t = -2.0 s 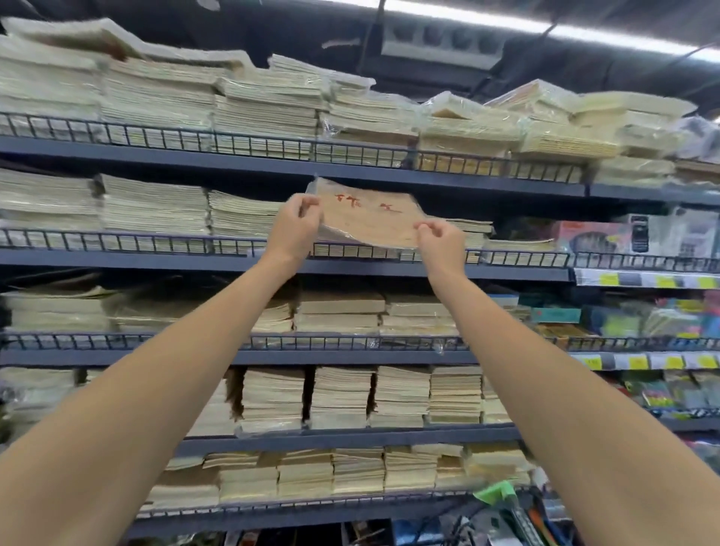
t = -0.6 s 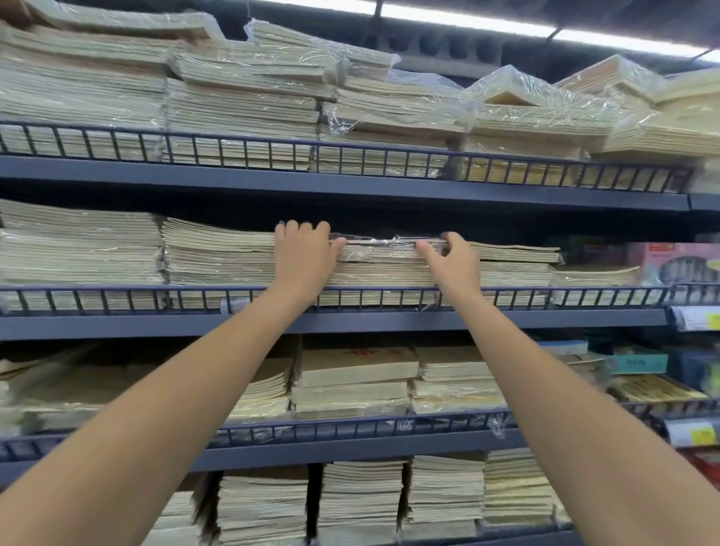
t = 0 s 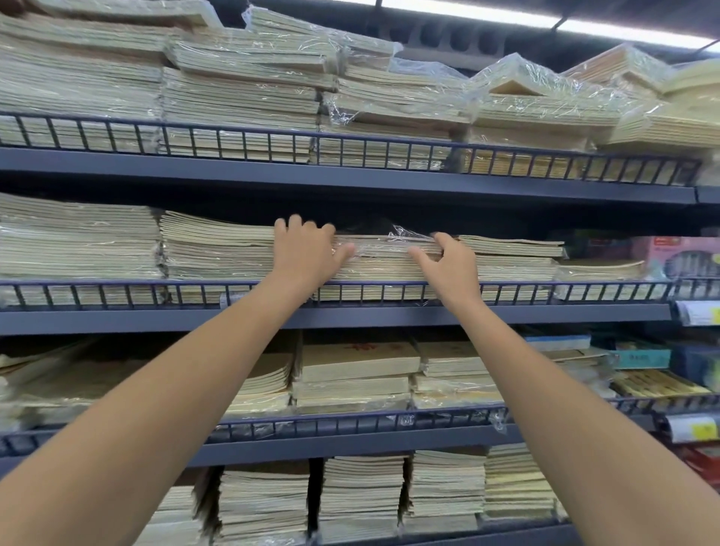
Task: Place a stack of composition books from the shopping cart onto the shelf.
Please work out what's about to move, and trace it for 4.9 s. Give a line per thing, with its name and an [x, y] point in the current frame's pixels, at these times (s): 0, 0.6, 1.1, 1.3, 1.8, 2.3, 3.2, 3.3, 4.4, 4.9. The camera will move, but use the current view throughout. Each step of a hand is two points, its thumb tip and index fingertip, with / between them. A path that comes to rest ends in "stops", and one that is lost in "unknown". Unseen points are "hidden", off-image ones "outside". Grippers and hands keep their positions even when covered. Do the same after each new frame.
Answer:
left hand: [349, 238]/[324, 230] [345, 245]/[324, 236] [336, 235]/[324, 234] [338, 248]/[329, 219] [325, 280]/[317, 248] [233, 239]/[211, 199] [188, 220]/[179, 209] [192, 220]/[183, 210] [179, 228]/[169, 206] [179, 234]/[170, 206]
right hand: [412, 244]/[432, 230] [420, 247]/[435, 229] [427, 251]/[439, 230] [427, 257]/[442, 231] [413, 280]/[422, 259] [316, 248]/[326, 224] [292, 228]/[299, 220] [296, 228]/[302, 222] [295, 237]/[313, 222] [299, 238]/[315, 222]

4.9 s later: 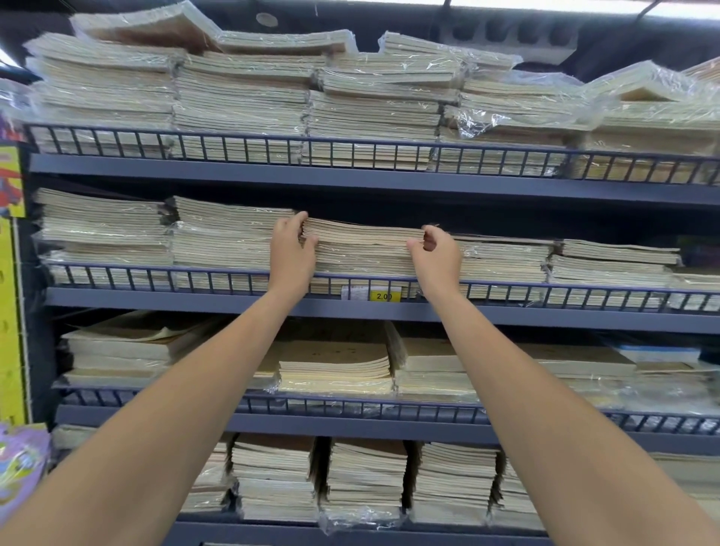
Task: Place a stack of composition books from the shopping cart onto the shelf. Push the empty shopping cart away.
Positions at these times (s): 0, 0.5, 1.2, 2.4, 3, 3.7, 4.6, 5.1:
left hand: [312, 231]/[304, 207] [293, 223]/[282, 201] [307, 242]/[300, 207] outside unknown
right hand: [413, 237]/[425, 222] [413, 237]/[426, 221] [414, 253]/[428, 229] outside outside unknown

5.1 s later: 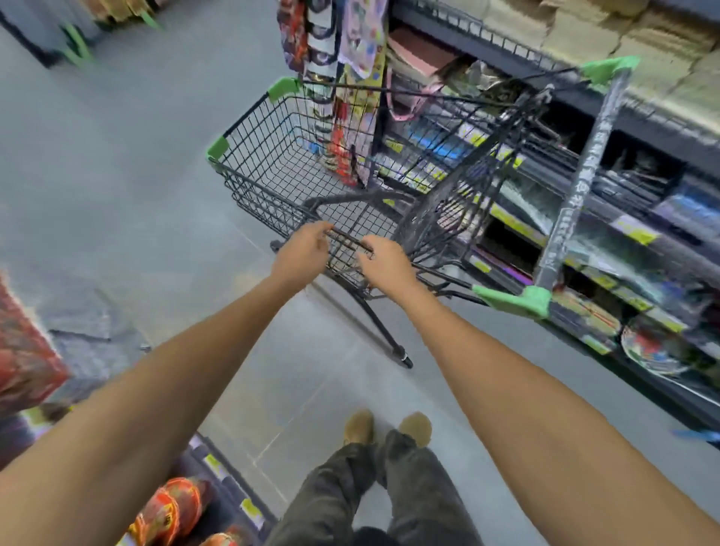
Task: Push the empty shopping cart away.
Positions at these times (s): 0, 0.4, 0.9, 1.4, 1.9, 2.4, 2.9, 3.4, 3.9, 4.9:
black shopping cart with green corners: [371, 186] [359, 162] [348, 138] [293, 136] [218, 108] [118, 30] outside outside outside outside
left hand: [321, 235]/[332, 222] [376, 196]/[382, 189] [425, 183]/[397, 199] [343, 207]/[300, 202] [220, 187]/[181, 172] [166, 115]/[150, 124] [121, 38]/[111, 47] outside outside outside
right hand: [359, 253]/[356, 255] [381, 258]/[377, 254] [452, 209]/[433, 209] [389, 168]/[378, 165] [286, 159]/[297, 145] [209, 101]/[243, 99] [154, 37]/[191, 43] outside outside outside

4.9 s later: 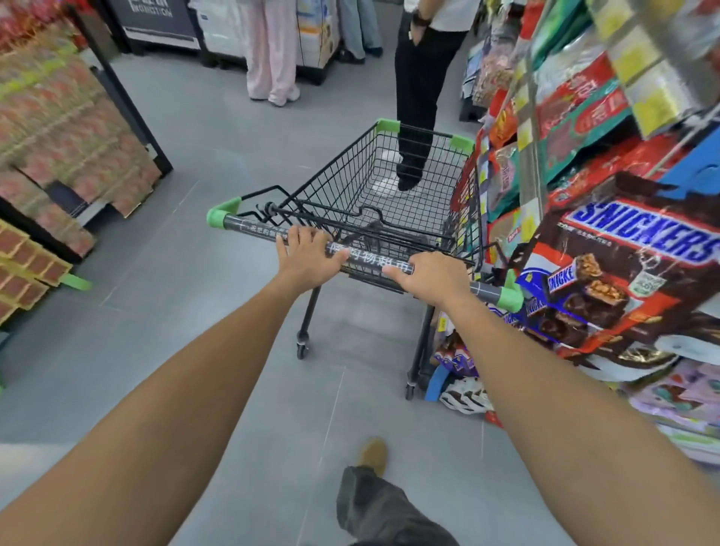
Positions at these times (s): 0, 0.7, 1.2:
black shopping cart with green corners: [388, 205] [378, 168] [367, 161]
left hand: [344, 249]/[328, 241] [344, 208]/[327, 203] [345, 204]/[341, 190]
right hand: [384, 267]/[416, 277] [380, 221]/[408, 231] [398, 221]/[412, 210]

